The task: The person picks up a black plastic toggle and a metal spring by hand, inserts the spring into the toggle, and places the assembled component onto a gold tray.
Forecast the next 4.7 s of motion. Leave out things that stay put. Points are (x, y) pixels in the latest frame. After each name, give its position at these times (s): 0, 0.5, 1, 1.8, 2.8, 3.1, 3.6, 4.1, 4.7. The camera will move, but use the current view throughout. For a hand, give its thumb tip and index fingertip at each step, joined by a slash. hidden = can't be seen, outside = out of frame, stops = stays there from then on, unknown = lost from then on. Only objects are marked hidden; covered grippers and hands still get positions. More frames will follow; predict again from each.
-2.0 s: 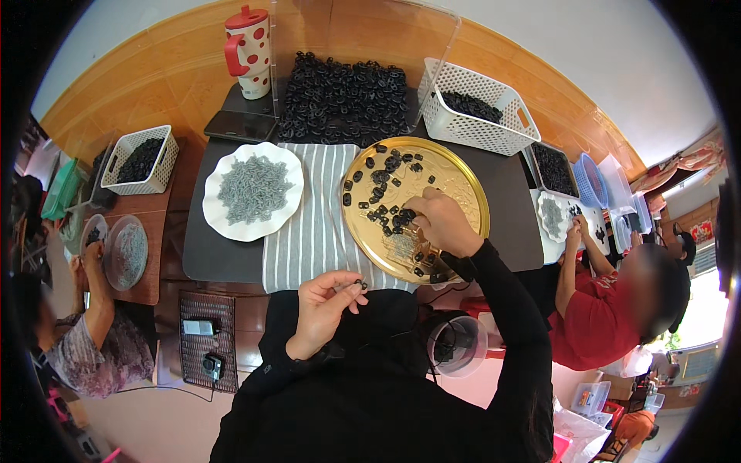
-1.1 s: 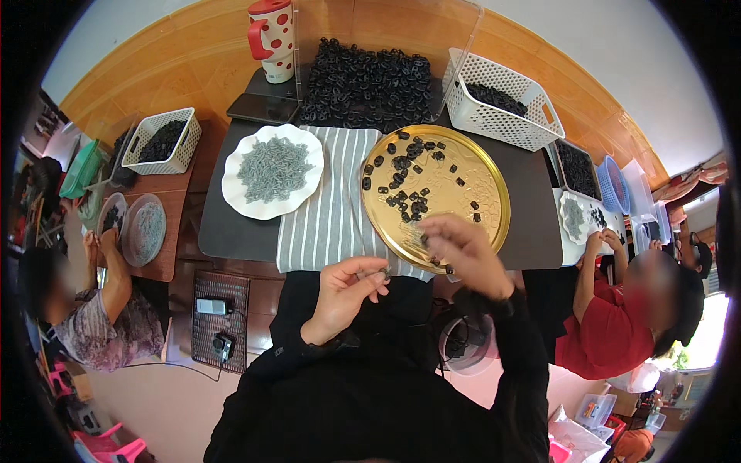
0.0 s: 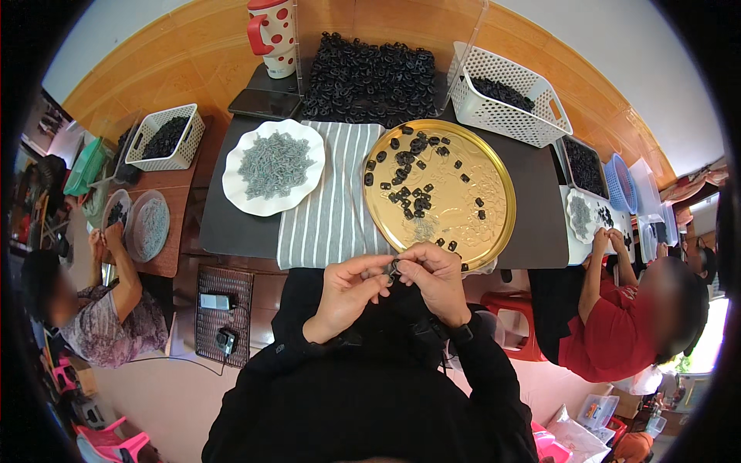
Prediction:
small black toggle insert with spring: (391, 273) (389, 271) (391, 275) (391, 274) (393, 277) (394, 280) (397, 283) (533, 72) hidden
black plastic toggle shell: (395, 266) (391, 266) (393, 270) (393, 270) (394, 275) (396, 279) (398, 282) (533, 72) hidden
left hand: (383, 278)/(391, 259) (383, 276)/(389, 257) (385, 281)/(391, 260) (386, 281)/(392, 260) (386, 285)/(390, 266) (388, 286)/(392, 270) (392, 289)/(394, 275) (378, 277)/(383, 256) (367, 278)/(374, 263)
right hand: (401, 264)/(399, 258) (397, 274)/(394, 262) (403, 275)/(397, 262) (401, 275)/(398, 264) (396, 285)/(401, 266) (397, 286)/(401, 269) (403, 284)/(404, 273) (542, 109)/(534, 108) (449, 150)/(438, 136)

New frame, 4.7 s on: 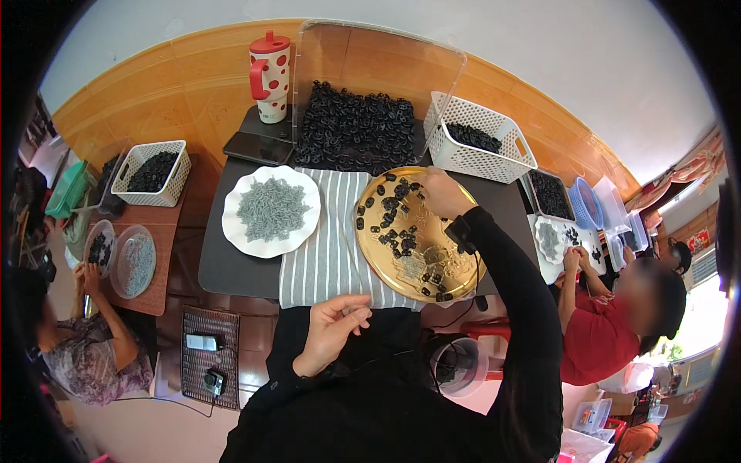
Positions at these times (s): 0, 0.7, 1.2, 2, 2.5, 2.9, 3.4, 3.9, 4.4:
small black toggle insert: hidden hidden hidden hidden (417, 275) (403, 313) (383, 295) (380, 294) (394, 295)
right hand: (428, 193)/(417, 180) (436, 239)/(427, 229) (423, 230)/(420, 225) (424, 235)/(426, 230) (421, 277)/(426, 276) (410, 312)/(415, 312) (424, 260)/(424, 252) (421, 257)/(420, 251) (406, 293)/(404, 292)

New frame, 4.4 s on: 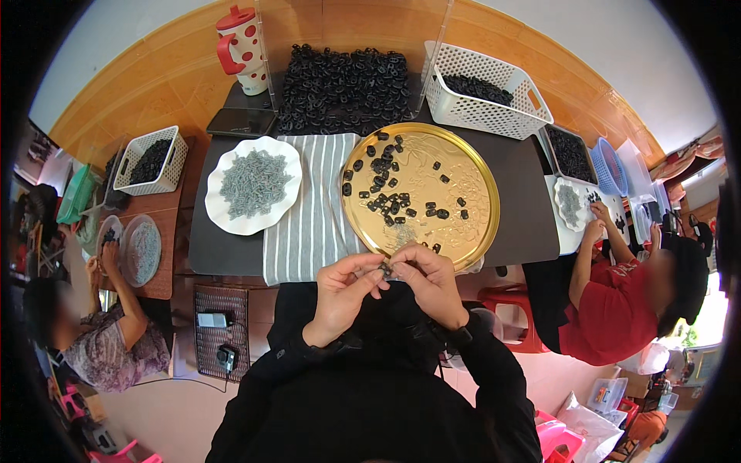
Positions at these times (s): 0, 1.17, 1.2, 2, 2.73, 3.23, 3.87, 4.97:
black plastic toggle shell: (442, 214) (442, 214) (442, 214) (443, 223) (393, 263) (388, 264) (385, 268) (385, 274)
right hand: (397, 267)/(395, 265) (390, 275)/(391, 270) (390, 276)/(390, 270) (450, 223)/(451, 218) (405, 266)/(400, 259) (399, 269)/(395, 260) (397, 271)/(393, 263) (395, 276)/(388, 269)

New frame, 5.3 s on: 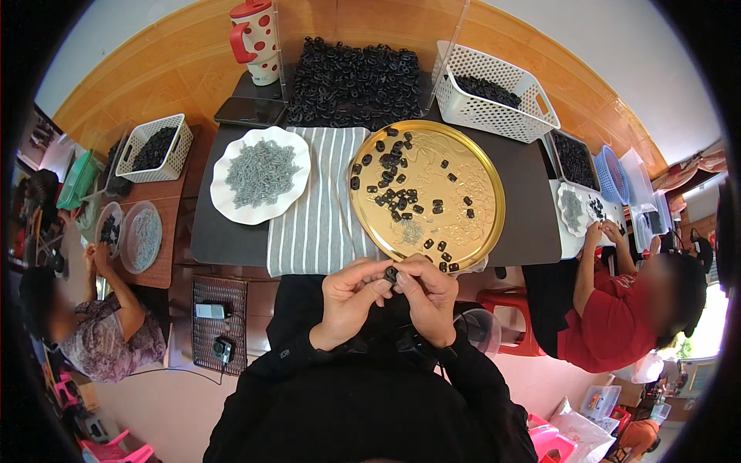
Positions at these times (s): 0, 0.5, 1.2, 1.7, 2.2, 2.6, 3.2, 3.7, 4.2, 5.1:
small black toggle insert: (390, 275) (387, 272) (390, 280) (389, 282) (538, 81) hidden hidden hidden hidden hidden
black plastic toggle shell: (391, 273) (389, 270) (391, 279) (389, 281) (538, 81) hidden hidden hidden hidden hidden
left hand: (386, 284)/(391, 261) (383, 279)/(387, 259) (384, 286)/(389, 271) (383, 286)/(388, 273) (378, 273)/(385, 254) (355, 236)/(360, 222) (353, 221)/(358, 209) (353, 219)/(357, 208) (351, 231)/(355, 218) (358, 244)/(364, 228)
right hand: (402, 275)/(394, 268) (390, 285)/(390, 265) (392, 290)/(393, 271) (392, 288)/(394, 272) (547, 97)/(542, 89) (455, 228)/(454, 217) (460, 219)/(459, 208) (444, 219)/(437, 205) (459, 229)/(454, 220) (453, 237)/(455, 230)

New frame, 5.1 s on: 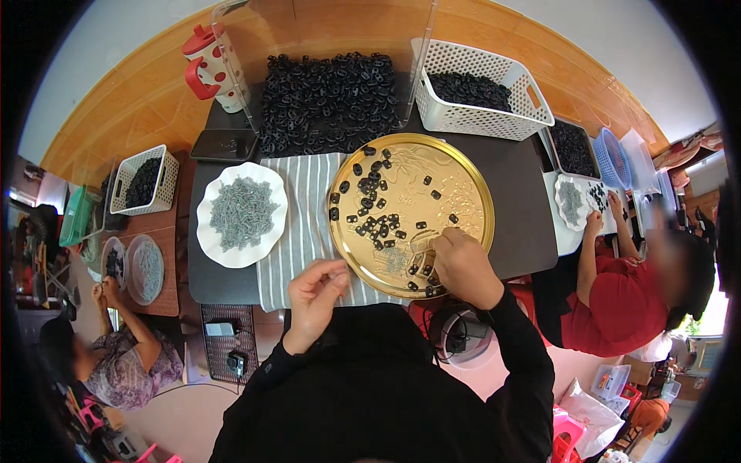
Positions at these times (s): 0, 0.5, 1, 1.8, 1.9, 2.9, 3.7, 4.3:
small black toggle insert: hidden (382, 283) (368, 279) (369, 281) (371, 281) (372, 284) (362, 284) (365, 285)
small metal spring: hidden hidden hidden (395, 270) (376, 280) (374, 282) (365, 286) (368, 287)
left hand: (342, 277)/(345, 261) (376, 287)/(381, 276) (364, 283)/(370, 271) (362, 285)/(366, 269) (367, 287)/(372, 269) (368, 291)/(370, 273) (356, 286)/(358, 270) (358, 288)/(360, 271)
right hand: (439, 257)/(440, 250) (391, 286)/(389, 280) (424, 248)/(421, 243) (401, 271)/(400, 267) (387, 281)/(383, 278) (380, 286)/(378, 280) (402, 236)/(399, 227) (440, 241)/(434, 233)

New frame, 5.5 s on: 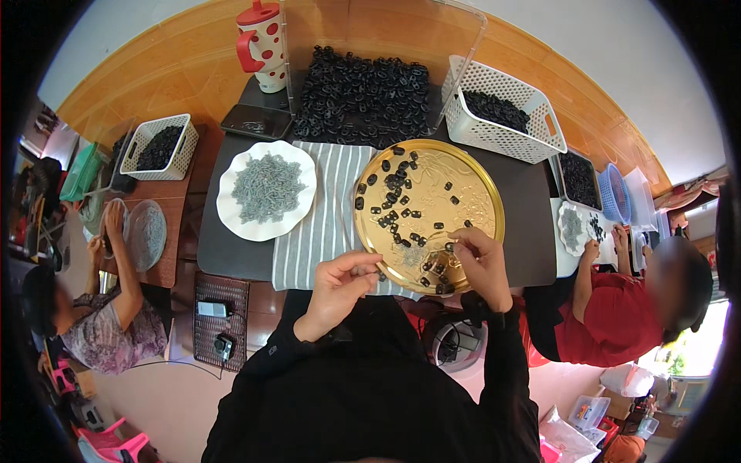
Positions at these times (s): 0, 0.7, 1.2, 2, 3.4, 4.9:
small black toggle insert: (381, 275) (383, 278) (384, 279) (378, 274) (394, 277) (397, 279)
black plastic toggle shell: (449, 247) (443, 238) (438, 241) (448, 245) (398, 270) (400, 274)
left hand: (375, 280)/(382, 258) (376, 280)/(384, 263) (376, 281)/(383, 264) (372, 277)/(378, 260) (387, 284)/(395, 264) (391, 283)/(398, 265)
right hand: (458, 247)/(453, 241) (451, 243)/(455, 237) (443, 246)/(446, 241) (456, 250)/(455, 243) (407, 271)/(405, 263) (400, 286)/(405, 268)

